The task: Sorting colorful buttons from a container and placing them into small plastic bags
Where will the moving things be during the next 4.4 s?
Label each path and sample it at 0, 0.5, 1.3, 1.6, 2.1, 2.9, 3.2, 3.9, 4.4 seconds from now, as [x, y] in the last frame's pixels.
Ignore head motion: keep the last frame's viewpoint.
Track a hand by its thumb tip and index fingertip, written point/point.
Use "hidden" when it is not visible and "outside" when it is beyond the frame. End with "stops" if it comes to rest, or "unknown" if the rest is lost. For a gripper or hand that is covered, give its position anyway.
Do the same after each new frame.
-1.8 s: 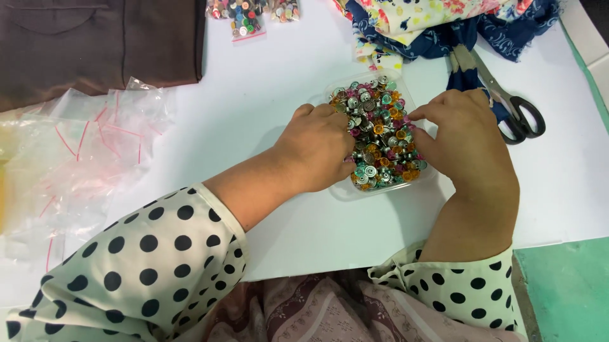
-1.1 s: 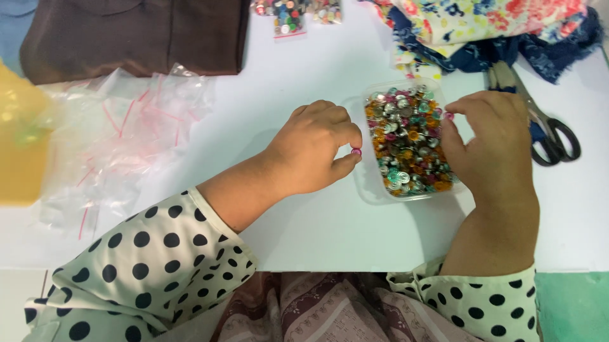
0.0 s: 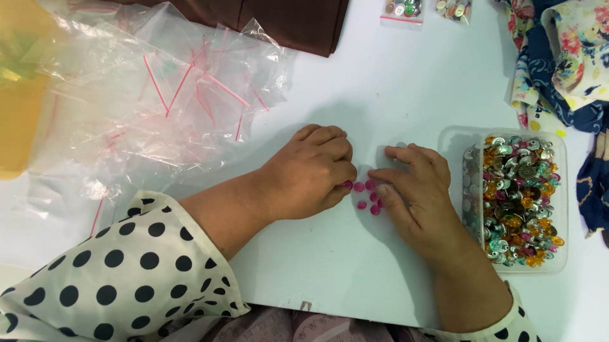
pink button: hidden hidden hidden hidden hidden hidden hidden [542, 201] [569, 197]
left hand: [346, 188]/[344, 179] [345, 208]/[350, 186] [422, 224]/[432, 214] [483, 196]/[493, 195] [477, 176]/[475, 180] [482, 178]/[476, 170] [481, 165]/[462, 167] [480, 173]/[457, 168] [488, 193]/[489, 193]
right hand: [382, 183]/[372, 174] [389, 198]/[380, 161] outside [599, 208]/[581, 196] [547, 203]/[541, 200] [564, 204]/[545, 197] [568, 204]/[539, 189] [546, 207]/[538, 201] [566, 201]/[571, 193]

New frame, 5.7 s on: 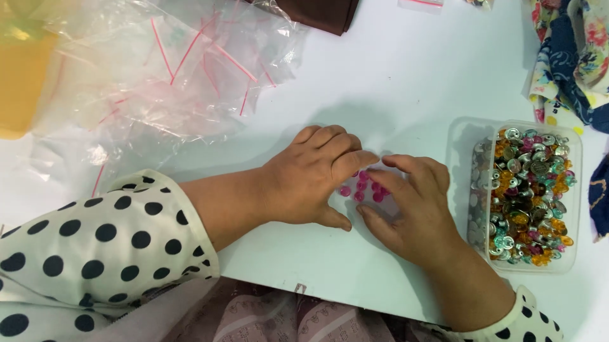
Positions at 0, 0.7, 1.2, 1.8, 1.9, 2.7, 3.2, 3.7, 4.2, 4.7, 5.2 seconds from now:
small clear zip bag with red seal: hidden hidden hidden hidden hidden hidden hidden hidden [122, 156] [187, 185] [353, 101]
left hand: [346, 222]/[364, 163] [369, 194]/[358, 170] [360, 198]/[348, 177] [362, 201]/[360, 173] [363, 202]/[361, 173] [364, 198]/[351, 178] [335, 214]/[339, 178] [208, 284]/[201, 253] [157, 293]/[153, 266] [128, 268]/[113, 233] [352, 101]/[351, 101]
right hand: [360, 205]/[370, 173] [366, 204]/[379, 171] [363, 200]/[373, 173] [363, 204]/[373, 173] [362, 202]/[373, 173] [365, 202]/[370, 176] [368, 204]/[379, 175] [243, 245]/[239, 234] [132, 186]/[140, 175] [217, 227]/[211, 228] [344, 189]/[360, 175]

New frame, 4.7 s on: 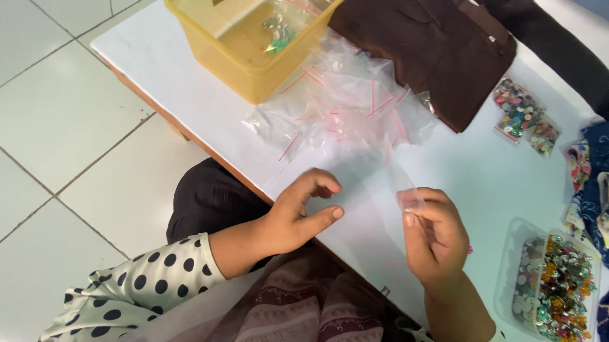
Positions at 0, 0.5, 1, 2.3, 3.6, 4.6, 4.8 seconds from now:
small clear zip bag with red seal: [402, 182] [495, 177] [471, 195] [485, 212] [497, 212] [486, 216] [479, 215]
left hand: [342, 216]/[339, 191] [496, 177]/[493, 177] [475, 191]/[467, 191] [473, 204]/[482, 197] [510, 213]/[497, 207] [473, 222]/[518, 196] [490, 218]/[510, 201]
right hand: [409, 213]/[404, 212] [480, 224]/[492, 219] [506, 211]/[514, 200] [505, 208]/[509, 210] [492, 213]/[491, 209] [475, 211]/[496, 208] [467, 211]/[487, 210]

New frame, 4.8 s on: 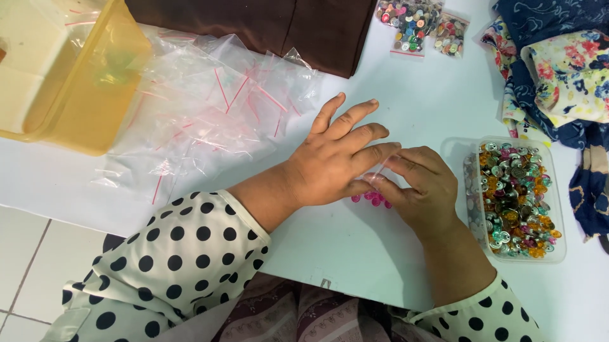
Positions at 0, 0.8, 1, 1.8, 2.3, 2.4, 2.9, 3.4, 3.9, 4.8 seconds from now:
small clear zip bag with red seal: [377, 171] [364, 151] [364, 154] [362, 144] [366, 157] [367, 161] [356, 133] [362, 154] [369, 173] [363, 148]
pink buttons: hidden [397, 199] [408, 181] hidden hidden hidden hidden hidden hidden hidden
pink buttons: hidden hidden [385, 201] [385, 201] [396, 190] [417, 174] hidden hidden hidden hidden
pink buttons: hidden hidden hidden [375, 197] [375, 197] [375, 197] [375, 197] [376, 202] [411, 180] hidden
left hand: [386, 171]/[395, 146] [377, 180]/[381, 129] [378, 183]/[382, 134] [376, 173]/[378, 124] [378, 187]/[383, 137] [380, 192]/[384, 141] [375, 170]/[375, 122] [376, 177]/[376, 139] [380, 202]/[383, 156] [375, 174]/[376, 130]
right hand: [369, 169]/[385, 161] [399, 206]/[388, 202] [411, 184]/[404, 180] [386, 209]/[384, 193] [397, 195]/[393, 189] [414, 180]/[413, 173] [406, 187]/[407, 180] [376, 204]/[368, 203] [409, 180]/[417, 181] [368, 202]/[359, 197]

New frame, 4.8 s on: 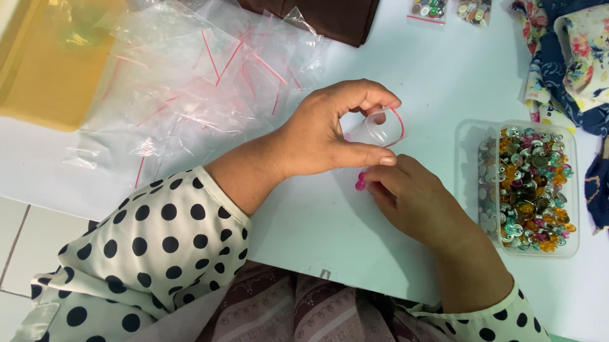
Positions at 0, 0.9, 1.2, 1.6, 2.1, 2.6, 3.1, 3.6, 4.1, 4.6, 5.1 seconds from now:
small clear zip bag with red seal: [377, 128] [367, 97] [367, 104] [569, 139] outside outside outside outside outside outside outside
pink buttons: [361, 181] [361, 181] [362, 179] [431, 190] outside hidden hidden hidden hidden hidden hidden
left hand: [390, 160]/[394, 107] [384, 130]/[381, 76] [381, 134]/[382, 78] [571, 215]/outside outside outside outside outside outside outside outside
right hand: [374, 187]/[366, 182] [400, 174]/[400, 169] [375, 192]/[349, 185] [514, 217]/[495, 206] outside outside outside outside outside outside outside

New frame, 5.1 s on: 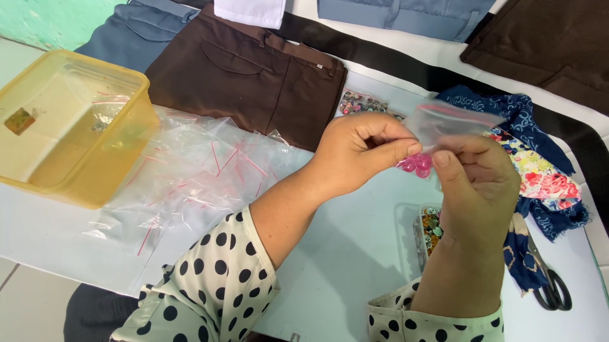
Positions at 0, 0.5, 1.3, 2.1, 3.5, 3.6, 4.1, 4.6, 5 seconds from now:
small clear zip bag with red seal: [445, 133] [436, 164] [446, 151] [439, 139] [454, 120] [457, 122] [459, 114] [456, 117] [445, 126]
left hand: [416, 148]/[413, 150] [400, 163]/[423, 134] [421, 165]/[425, 122] [415, 159]/[422, 145] [411, 156]/[417, 104] [414, 157]/[420, 107] [408, 152]/[416, 111] [420, 163]/[423, 129] [412, 146]/[417, 146]
right hand: [436, 156]/[443, 145] [425, 164]/[450, 135] [429, 160]/[455, 137] [426, 158]/[451, 142] [442, 153]/[465, 129] [445, 154]/[467, 131] [435, 158]/[460, 131] [434, 158]/[459, 132] [423, 161]/[442, 141]

